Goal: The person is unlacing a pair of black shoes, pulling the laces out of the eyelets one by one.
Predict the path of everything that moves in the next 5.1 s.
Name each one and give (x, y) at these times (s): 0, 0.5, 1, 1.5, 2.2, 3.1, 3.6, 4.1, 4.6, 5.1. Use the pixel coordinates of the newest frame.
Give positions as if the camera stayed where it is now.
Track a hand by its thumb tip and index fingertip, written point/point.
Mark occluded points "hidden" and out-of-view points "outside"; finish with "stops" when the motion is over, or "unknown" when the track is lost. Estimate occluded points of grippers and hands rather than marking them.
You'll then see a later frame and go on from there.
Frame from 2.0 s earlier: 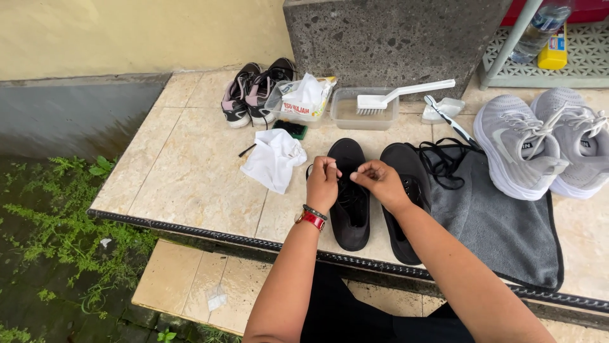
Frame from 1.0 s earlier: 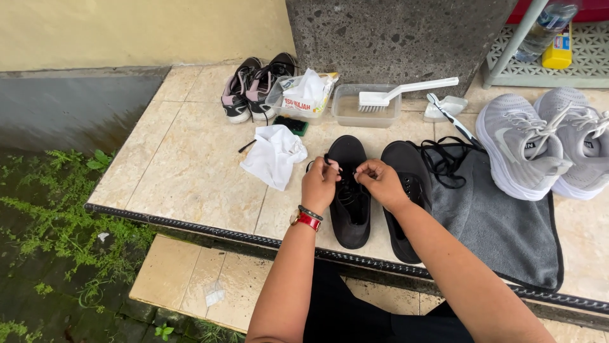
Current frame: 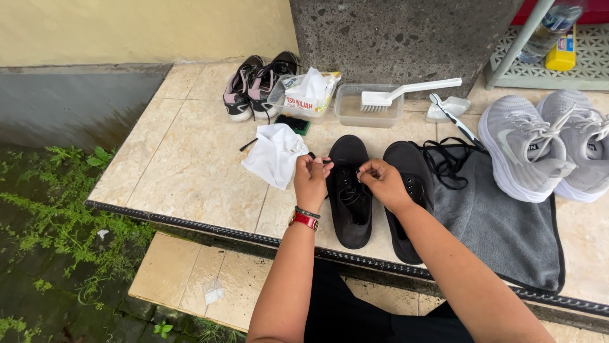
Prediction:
black shoelace: (343, 178) (350, 177) (350, 176) (346, 177) (350, 176) (349, 176) (351, 176) (358, 171) stops
left hand: (317, 159)/(317, 161) (349, 186)/(343, 173) (335, 180)/(336, 177) (332, 182)/(342, 179) (335, 182)/(341, 177) (332, 185)/(342, 176) (339, 188)/(344, 178) (339, 188)/(342, 177) (339, 189)/(339, 172) (339, 190)/(339, 172)
right hand: (362, 173)/(358, 172) (368, 167)/(363, 170) (367, 176)/(361, 168) (351, 189)/(353, 175) (369, 166)/(365, 168) (358, 174)/(362, 171) (364, 170)/(362, 167) (374, 163)/(371, 160) (359, 174)/(354, 171) (362, 170)/(360, 169)

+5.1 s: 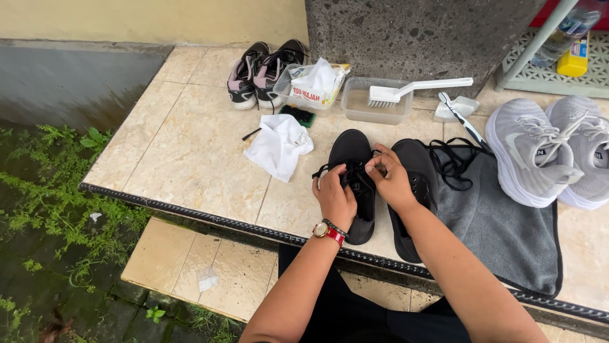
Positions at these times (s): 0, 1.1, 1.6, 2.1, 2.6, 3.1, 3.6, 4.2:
black shoelace: (360, 169) (359, 169) (359, 171) (355, 171) (357, 170) (346, 174) (344, 171) (360, 164)
left hand: (343, 186)/(345, 167) (342, 182)/(347, 166) (343, 182)/(338, 155) (345, 177)/(347, 168) (334, 180)/(344, 164) (336, 181)/(338, 169) (337, 187)/(336, 159) (345, 178)/(341, 161)
right hand: (368, 167)/(366, 166) (366, 171)/(367, 162) (379, 163)/(373, 162) (355, 187)/(361, 156) (374, 178)/(365, 153) (348, 189)/(352, 177) (349, 178)/(348, 162) (386, 157)/(379, 163)

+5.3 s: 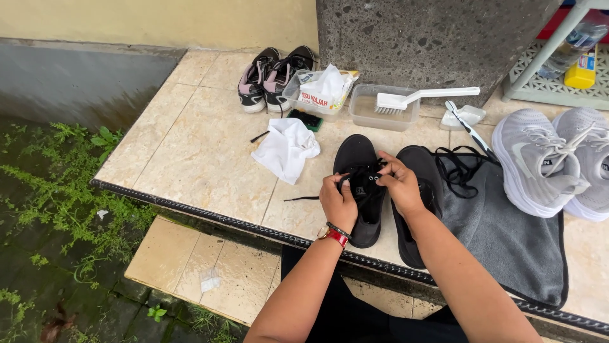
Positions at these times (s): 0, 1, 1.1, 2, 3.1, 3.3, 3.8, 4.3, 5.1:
black shoelace: (364, 171) (365, 168) (365, 168) (364, 168) (369, 167) (365, 169) (373, 166) (376, 165) (378, 163)
right hand: (379, 178)/(376, 175) (379, 168)/(378, 169) (380, 168)/(379, 169) (368, 176)/(368, 173) (389, 165)/(385, 167) (372, 172)/(369, 169) (389, 164)/(385, 162) (392, 165)/(386, 164) (390, 165)/(392, 166)

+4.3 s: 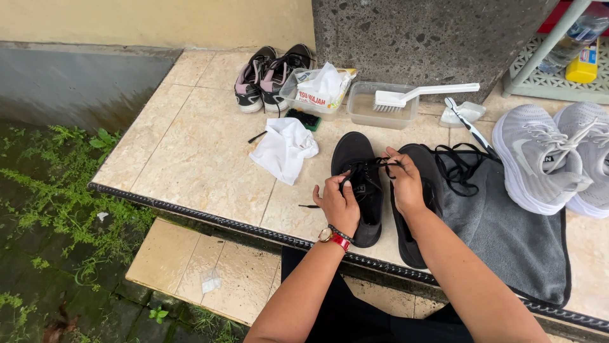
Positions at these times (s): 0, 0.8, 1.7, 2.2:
right hand: (390, 164)/(385, 164) (389, 165)/(390, 166) (371, 168)/(373, 166) (382, 160)/(378, 166)

